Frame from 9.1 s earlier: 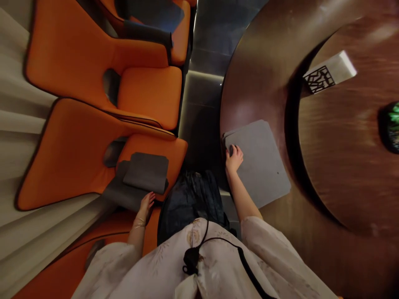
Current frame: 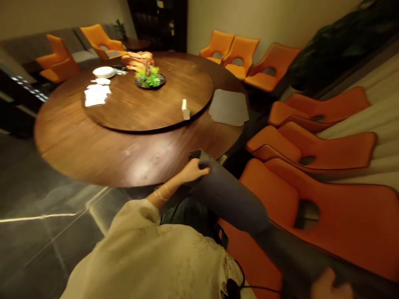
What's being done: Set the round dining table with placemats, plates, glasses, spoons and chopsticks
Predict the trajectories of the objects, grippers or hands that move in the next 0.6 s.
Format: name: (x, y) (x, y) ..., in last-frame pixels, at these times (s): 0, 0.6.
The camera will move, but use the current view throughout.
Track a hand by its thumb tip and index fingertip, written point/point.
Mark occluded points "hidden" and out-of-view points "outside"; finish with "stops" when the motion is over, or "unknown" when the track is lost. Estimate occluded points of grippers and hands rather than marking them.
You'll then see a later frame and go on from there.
dark grey placemat: (229, 194) (241, 99)
dark grey placemat: (312, 262) (310, 169)
left hand: (209, 169)/(207, 171) (229, 75)/(227, 72)
right hand: (329, 260)/(326, 249) (325, 163)/(322, 167)

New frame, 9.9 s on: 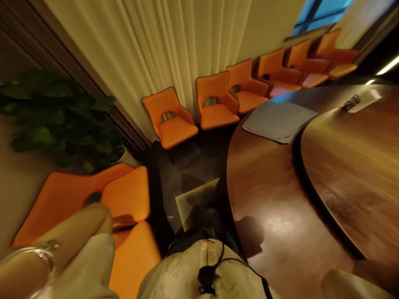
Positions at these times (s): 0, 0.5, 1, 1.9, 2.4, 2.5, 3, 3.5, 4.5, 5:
stack of grey placemats: (279, 121) (279, 121) (331, 163) (218, 214) (216, 213) (217, 214) (221, 219) (241, 236) (230, 151) (228, 153)

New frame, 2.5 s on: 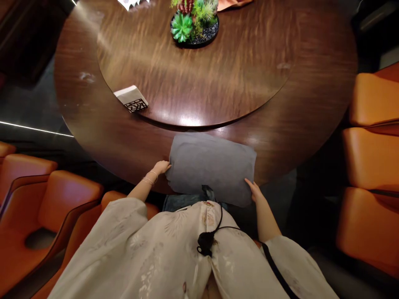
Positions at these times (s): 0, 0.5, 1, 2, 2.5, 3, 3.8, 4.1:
stack of grey placemats: (211, 168) (216, 171) (249, 175) (204, 87) (203, 90) (192, 80) stops
grey placemat: hidden hidden hidden hidden hidden (203, 109) (163, 158) (162, 158)
left hand: (170, 166)/(168, 168) (179, 161)/(174, 159) (206, 167)/(203, 167) (171, 103)/(166, 98) (169, 107)/(165, 105) (165, 125)/(164, 131) (123, 160)/(124, 159) (122, 160)/(123, 160)
right hand: (243, 179)/(244, 179) (244, 180)/(244, 178) (272, 185)/(273, 185) (235, 106)/(240, 104) (235, 103)/(241, 104) (233, 129)/(237, 130) (191, 180)/(193, 181) (190, 180)/(192, 181)

